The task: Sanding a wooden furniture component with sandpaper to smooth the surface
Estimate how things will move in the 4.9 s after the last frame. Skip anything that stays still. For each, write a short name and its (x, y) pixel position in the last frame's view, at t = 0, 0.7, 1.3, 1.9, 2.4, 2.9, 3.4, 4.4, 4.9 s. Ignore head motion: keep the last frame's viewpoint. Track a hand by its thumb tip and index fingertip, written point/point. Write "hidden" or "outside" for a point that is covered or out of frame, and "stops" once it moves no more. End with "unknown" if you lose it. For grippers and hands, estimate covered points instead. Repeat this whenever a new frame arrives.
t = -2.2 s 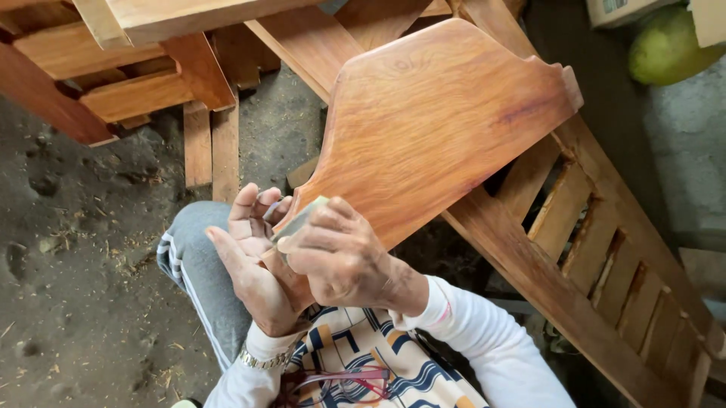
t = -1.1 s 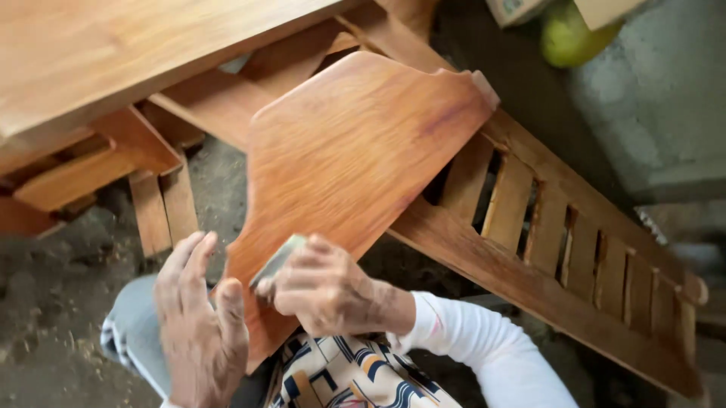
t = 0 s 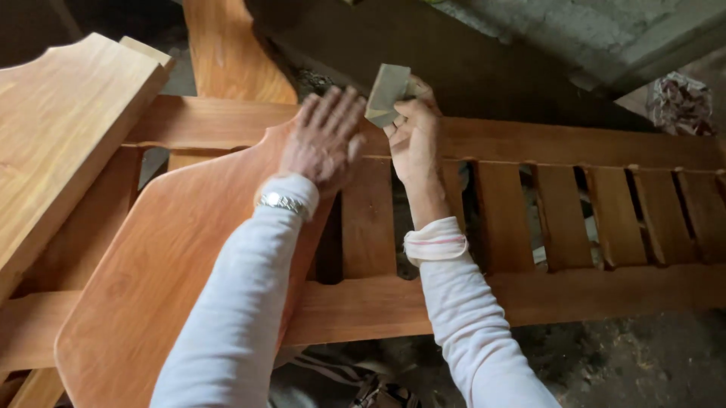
folded gray-green sandpaper: (388, 94) (327, 117) (345, 95) (321, 110) (335, 94) (270, 138) (134, 274) (22, 391) outside
curved reddish wooden panel: (181, 266) (221, 268) (217, 269) (213, 286) (200, 286) (186, 298) (153, 340) (148, 344) (143, 334)
left hand: (362, 140)/(357, 101) (207, 308)/(147, 248) (343, 244)/(307, 197) (174, 403)/(78, 382) (330, 145)/(292, 110) (166, 368)/(83, 342) outside outside outside
right hand: (397, 102)/(405, 78) (341, 133)/(322, 114) (357, 98)/(359, 77) (336, 114)/(335, 97) (354, 98)/(355, 76) (279, 146)/(274, 119) (154, 274)/(128, 273) (51, 394)/(12, 378) outside

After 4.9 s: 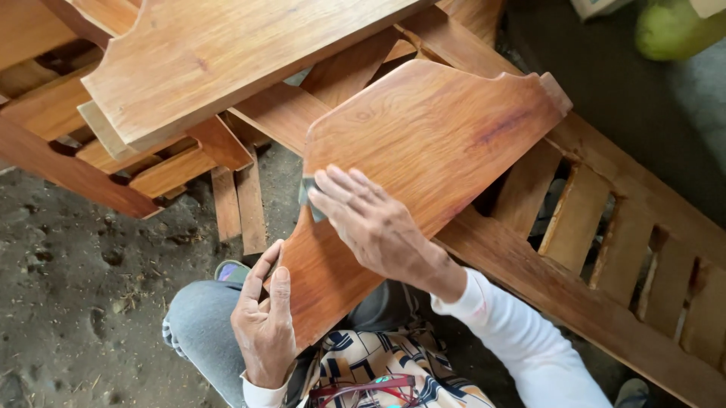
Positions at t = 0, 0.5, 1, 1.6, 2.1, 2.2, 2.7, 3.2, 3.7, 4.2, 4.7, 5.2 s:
folded gray-green sandpaper: (311, 196) (340, 171) (349, 150) (403, 99) (392, 128) (448, 84) (455, 129) (425, 137) (437, 135) (468, 96) (395, 117) (330, 187)
left hand: (284, 277)/(278, 252) (282, 283)/(277, 255) (283, 282)/(279, 254) (287, 284)/(282, 258) (289, 283)/(284, 257) (290, 283)/(284, 257) (286, 281)/(280, 255) (282, 280)/(277, 256) (284, 279)/(276, 255) (280, 278)/(273, 252) (276, 281)/(281, 251) (256, 285)/(262, 249)
right hand: (328, 213)/(312, 185) (354, 187)/(339, 161) (355, 168)/(348, 167) (395, 122)/(387, 102) (389, 153)/(380, 138) (443, 105)/(436, 85) (475, 115)/(470, 97) (421, 151)/(431, 125) (427, 161)/(414, 144) (454, 123)/(453, 111) (387, 138)/(375, 126) (342, 212)/(317, 200)

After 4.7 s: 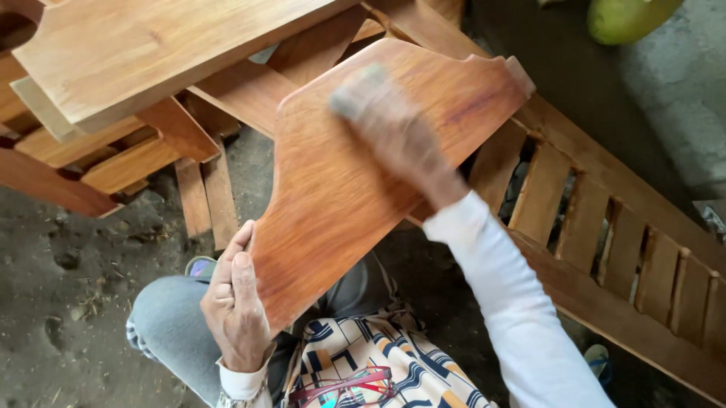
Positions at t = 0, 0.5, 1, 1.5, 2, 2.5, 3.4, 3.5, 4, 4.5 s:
folded gray-green sandpaper: (357, 91) (294, 161) (365, 127) (473, 71) (506, 65) (519, 73) (298, 245) (282, 284) (340, 211) (424, 151)
curved reddish wooden panel: (370, 155) (362, 149) (361, 156) (363, 158) (365, 161) (364, 159) (354, 153) (357, 151) (347, 158) (342, 156)
left hand: (243, 261)/(248, 232) (222, 266)/(227, 231) (231, 266)/(237, 231) (236, 267)/(241, 233) (239, 264)/(244, 234) (237, 265)/(241, 237) (190, 271)/(217, 229) (188, 272)/(217, 229) (180, 273)/(216, 228) (170, 284)/(219, 233)
right hand: (351, 113)/(338, 101) (309, 188)/(281, 175) (362, 142)/(350, 128) (470, 95)/(468, 81) (496, 81)/(498, 69) (510, 91)/(508, 87) (306, 267)/(286, 259) (297, 307)/(270, 295) (345, 239)/(331, 220) (411, 177)/(405, 168)

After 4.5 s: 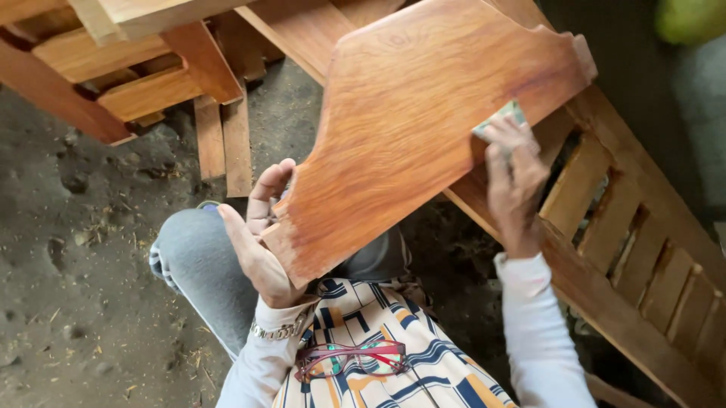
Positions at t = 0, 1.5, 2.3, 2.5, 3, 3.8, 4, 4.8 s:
folded gray-green sandpaper: (500, 122) (316, 241) (337, 139) (376, 94) (346, 98) (311, 195) (360, 91) (558, 70)
left hand: (220, 212)/(274, 170) (232, 202)/(274, 176) (240, 203)/(276, 181) (241, 200)/(277, 177) (246, 201)/(280, 177) (246, 199)/(277, 175) (251, 207)/(265, 178) (336, 212)/(322, 173)
right hand: (480, 148)/(473, 138) (325, 259)/(305, 248) (328, 171)/(316, 166) (359, 126)/(349, 116) (329, 140)/(314, 128) (307, 208)/(286, 214) (345, 126)/(330, 119) (555, 83)/(559, 82)

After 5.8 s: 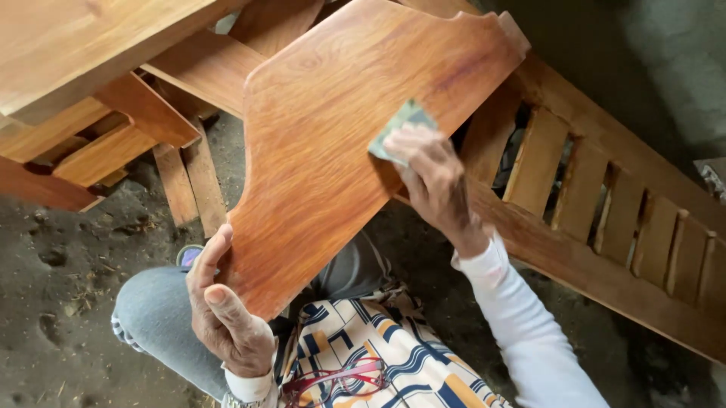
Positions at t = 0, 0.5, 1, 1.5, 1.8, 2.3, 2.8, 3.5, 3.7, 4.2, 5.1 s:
folded gray-green sandpaper: (403, 131) (457, 95) (487, 67) (509, 72) (402, 160) (427, 68) (437, 44) (391, 97) (480, 37) (343, 108) (347, 127)
curved reddish wooden panel: (346, 130) (349, 132) (344, 136) (352, 140) (353, 139) (355, 139) (354, 138) (350, 140) (344, 140) (348, 138) (373, 131)
left hand: (213, 292)/(225, 237) (220, 289)/(233, 240) (217, 294)/(230, 244) (224, 296)/(234, 248) (227, 296)/(235, 250) (229, 299)/(236, 251) (226, 298)/(236, 251) (222, 296)/(234, 252) (217, 295)/(231, 248) (213, 292)/(230, 248) (354, 255)/(326, 185)
right hand: (404, 150)/(394, 139) (456, 117)/(458, 106) (485, 85)/(478, 75) (500, 89)/(501, 81) (404, 175)/(389, 165) (431, 84)/(423, 74) (441, 58)/(460, 40) (397, 111)/(392, 99) (475, 51)/(476, 39) (347, 132)/(332, 129) (348, 152)/(333, 136)

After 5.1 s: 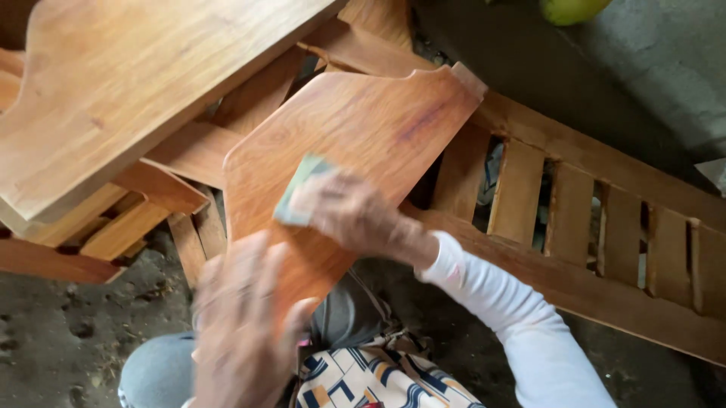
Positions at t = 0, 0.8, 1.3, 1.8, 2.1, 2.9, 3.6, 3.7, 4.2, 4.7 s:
folded gray-green sandpaper: (303, 189) (345, 166) (366, 150) (346, 144) (336, 179) (362, 145) (420, 126) (422, 100) (444, 144) (454, 130)
curved reddish wooden panel: (321, 193) (345, 199) (325, 196) (321, 197) (322, 200) (321, 198) (318, 199) (317, 200) (314, 194) (309, 199)
left hand: (315, 308)/(280, 249) (349, 209)/(355, 162) (378, 190)/(370, 149) (374, 200)/(347, 142) (365, 252)/(341, 186) (383, 216)/(372, 149) (431, 193)/(427, 133) (436, 161)/(427, 111) (454, 207)/(448, 153) (466, 197)/(461, 138)
right hand: (308, 211)/(290, 200) (372, 188)/(358, 187) (462, 91)/(472, 70) (449, 98)/(456, 74) (449, 102)/(462, 77) (448, 102)/(459, 79) (465, 99)/(459, 83) (468, 95)/(459, 82) (474, 98)/(464, 89) (472, 102)/(462, 92)

